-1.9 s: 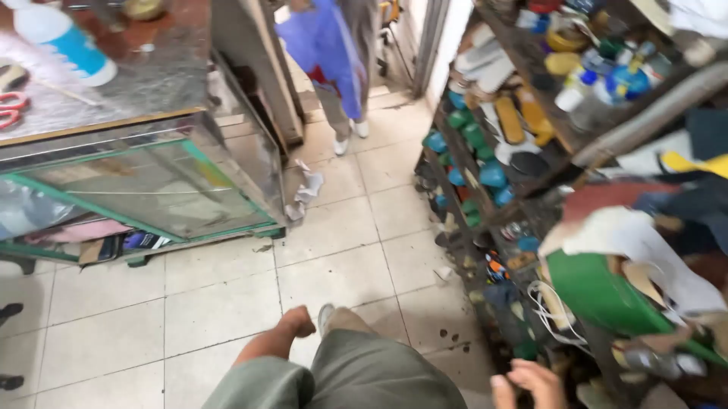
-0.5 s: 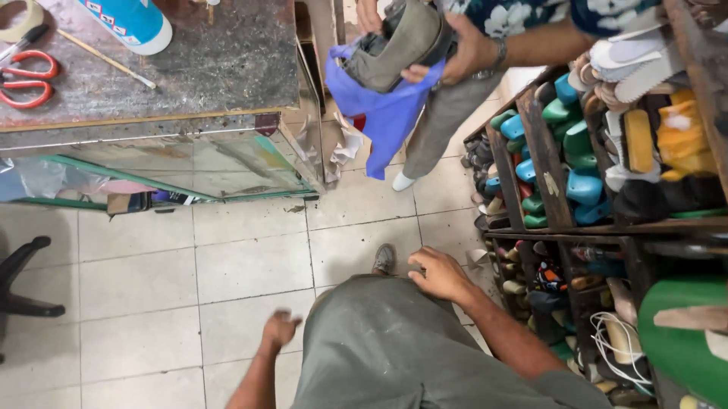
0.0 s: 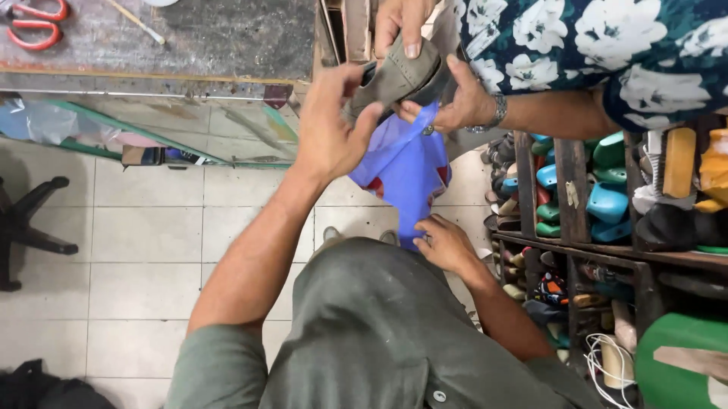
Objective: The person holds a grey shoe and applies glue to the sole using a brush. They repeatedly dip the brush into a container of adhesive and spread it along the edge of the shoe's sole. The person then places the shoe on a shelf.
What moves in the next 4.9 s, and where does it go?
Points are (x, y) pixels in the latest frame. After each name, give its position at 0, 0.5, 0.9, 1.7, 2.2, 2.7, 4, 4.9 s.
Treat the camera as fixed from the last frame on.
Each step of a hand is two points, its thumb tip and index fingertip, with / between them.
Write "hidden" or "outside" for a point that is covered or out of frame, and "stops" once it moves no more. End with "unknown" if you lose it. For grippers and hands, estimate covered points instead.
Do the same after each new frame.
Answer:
grey suede lace-up shoe: (400, 75) (397, 91) (385, 116) (188, 248) (211, 258) (251, 244) (216, 235) (223, 253)
left hand: (379, 102)/(364, 80) (393, 113)/(373, 55) (380, 129)/(355, 67) (134, 236)/(128, 212) (160, 245)/(159, 226) (196, 273)/(194, 266) (239, 272)/(230, 270) (266, 270)/(245, 289)
right hand: (416, 240)/(417, 229) (436, 205)/(438, 194) (449, 177)/(455, 166) (238, 313)/(258, 251) (260, 280)/(247, 249) (308, 207)/(307, 190) (251, 280)/(248, 221) (271, 294)/(254, 237)

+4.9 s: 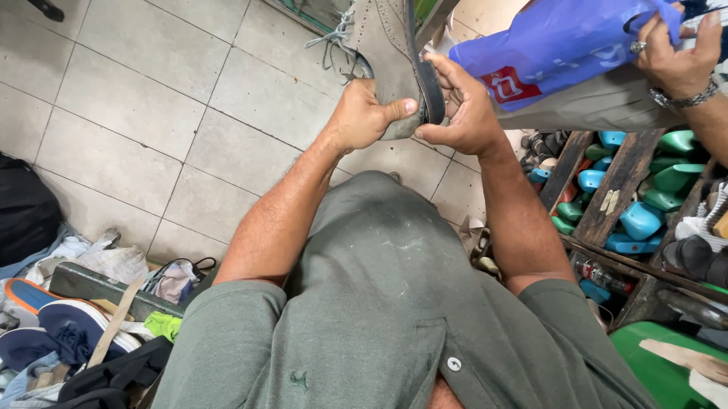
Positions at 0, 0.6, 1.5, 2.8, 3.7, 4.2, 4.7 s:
grey suede lace-up shoe: (392, 55) (404, 58) (410, 36) (389, 56) (375, 104) (374, 94) (390, 101)
left hand: (416, 102)/(380, 112) (431, 91)/(378, 97) (391, 89)/(371, 89) (378, 44)/(398, 66) (394, 95)/(389, 58) (357, 64)/(370, 51) (372, 78)/(390, 47)
right hand: (414, 129)/(427, 57) (433, 103)/(423, 63) (414, 107)/(435, 49) (394, 103)/(410, 16) (412, 45)/(405, 51) (401, 143)/(390, 96) (404, 119)/(389, 51)

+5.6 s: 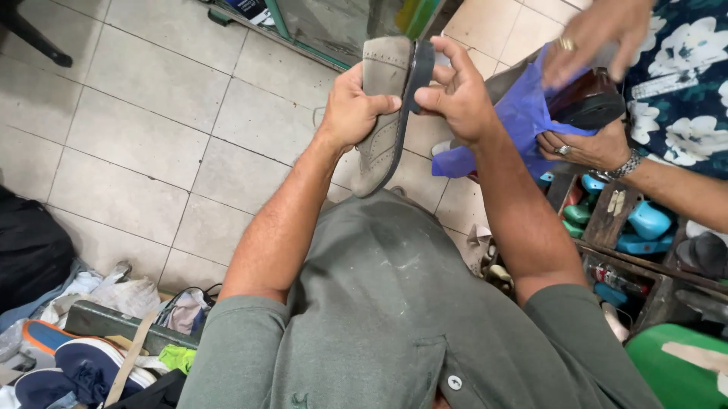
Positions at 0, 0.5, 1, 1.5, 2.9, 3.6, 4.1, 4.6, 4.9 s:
grey suede lace-up shoe: (390, 114) (384, 120) (387, 124) (390, 128) (384, 146) (390, 152) (394, 154) (400, 138) (385, 132)
left hand: (398, 103)/(393, 79) (394, 105)/(391, 87) (399, 116)/(395, 99) (403, 122)/(393, 111) (401, 138)/(396, 128) (404, 119)/(396, 124) (408, 120)/(393, 126) (424, 98)/(409, 107) (399, 74)/(389, 78)
right hand: (416, 94)/(430, 44) (416, 94)/(425, 49) (420, 108)/(434, 56) (421, 115)/(433, 69) (410, 137)/(425, 99) (420, 159)/(428, 111) (426, 163)/(431, 114) (414, 150)/(429, 110) (415, 124)/(428, 74)

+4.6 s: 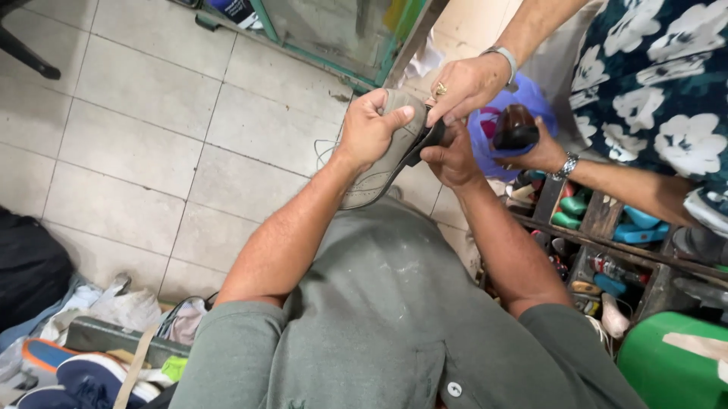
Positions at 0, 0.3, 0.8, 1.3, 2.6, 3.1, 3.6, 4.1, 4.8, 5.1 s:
grey suede lace-up shoe: (392, 145) (377, 141) (321, 114) (339, 124) (356, 128) (369, 123) (348, 97) (351, 90) (299, 105) (279, 70)
left hand: (415, 105)/(401, 114) (389, 83)/(379, 87) (288, 54)/(298, 54) (305, 56)/(331, 52) (354, 82)/(356, 83) (388, 120)/(376, 123) (394, 132)/(383, 127) (381, 142)/(379, 124) (330, 156)/(279, 56) (304, 126)/(296, 52)
right hand: (407, 157)/(420, 117) (407, 131)/(418, 82) (434, 120)/(386, 84) (371, 189)/(357, 110) (465, 40)/(372, 64) (446, 83)/(366, 122) (396, 78)/(372, 72) (395, 87)/(376, 73) (329, 111)/(317, 64) (328, 76)/(323, 26)

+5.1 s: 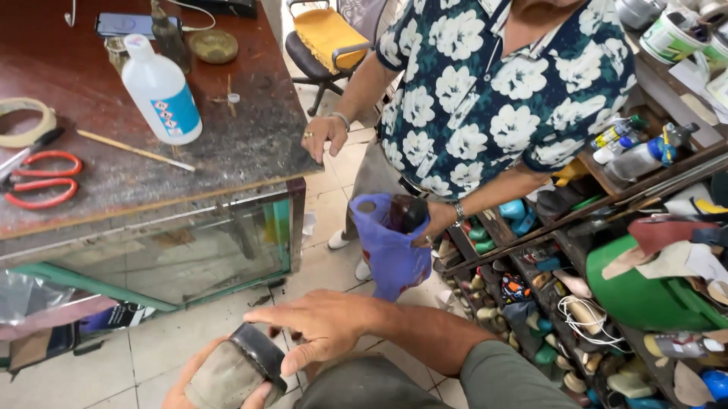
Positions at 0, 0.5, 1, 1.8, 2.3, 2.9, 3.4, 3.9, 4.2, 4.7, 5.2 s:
grey suede lace-up shoe: (233, 373) (165, 308) (96, 268) (76, 261) (105, 223) (141, 175) (196, 183) (207, 197) (218, 205) (211, 207) (164, 204)
white plastic bottle with blue label: (160, 93) (160, 93) (154, 85) (53, 86) stops
thin wooden glue brush: (136, 150) (136, 150) (136, 150) (136, 150) (158, 149) (182, 128) stops
left hand: (275, 388)/(228, 339) (190, 312)/(160, 304) (128, 275)/(84, 258) (88, 277)/(73, 248) unknown
right hand: (286, 363)/(245, 316) (238, 223)/(225, 182) (153, 125)/(170, 65) (83, 140)/(113, 98) (183, 151)/(181, 155) (167, 181)/(155, 130) (219, 173)/(224, 144) (236, 179)/(235, 133) (253, 176)/(244, 141) (242, 183)/(236, 153) (175, 186)/(161, 146)

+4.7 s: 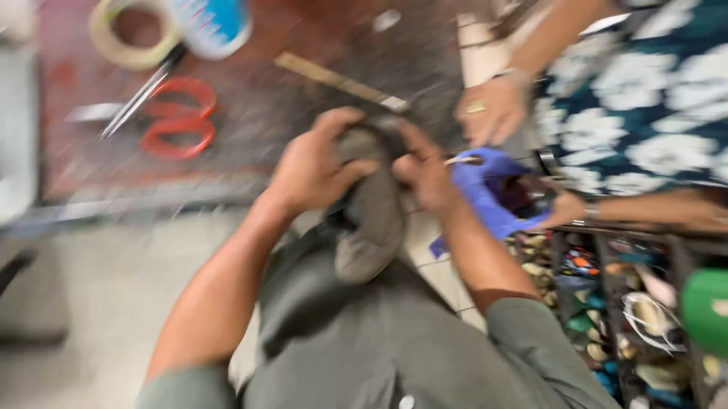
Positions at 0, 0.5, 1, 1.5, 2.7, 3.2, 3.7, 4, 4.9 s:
grey suede lace-up shoe: (366, 202) (331, 217) (314, 201) (287, 166) (303, 158) (299, 152) (266, 128) (273, 128) (273, 128)
white plastic bottle with blue label: (212, 19) (212, 19) (212, 19) (212, 19) (212, 19) (212, 19) (212, 19) outside (283, 15)
thin wooden glue brush: (341, 82) (341, 82) (341, 82) (335, 87) (375, 121) (380, 126) (386, 134) outside outside
left hand: (371, 168)/(357, 117) (335, 196)/(318, 157) (312, 171)/(295, 139) (292, 135)/(250, 94) (302, 156)/(299, 111) (322, 161)/(313, 101) (325, 101)/(302, 71) outside (303, 29)/outside
right hand: (393, 166)/(390, 123) (364, 211)/(345, 146) (508, 300)/(433, 292) (353, 105)/(354, 86) (366, 160)/(345, 116) (437, 170)/(445, 121) (368, 138)/(370, 139) (216, 8)/outside outside/(315, 8)

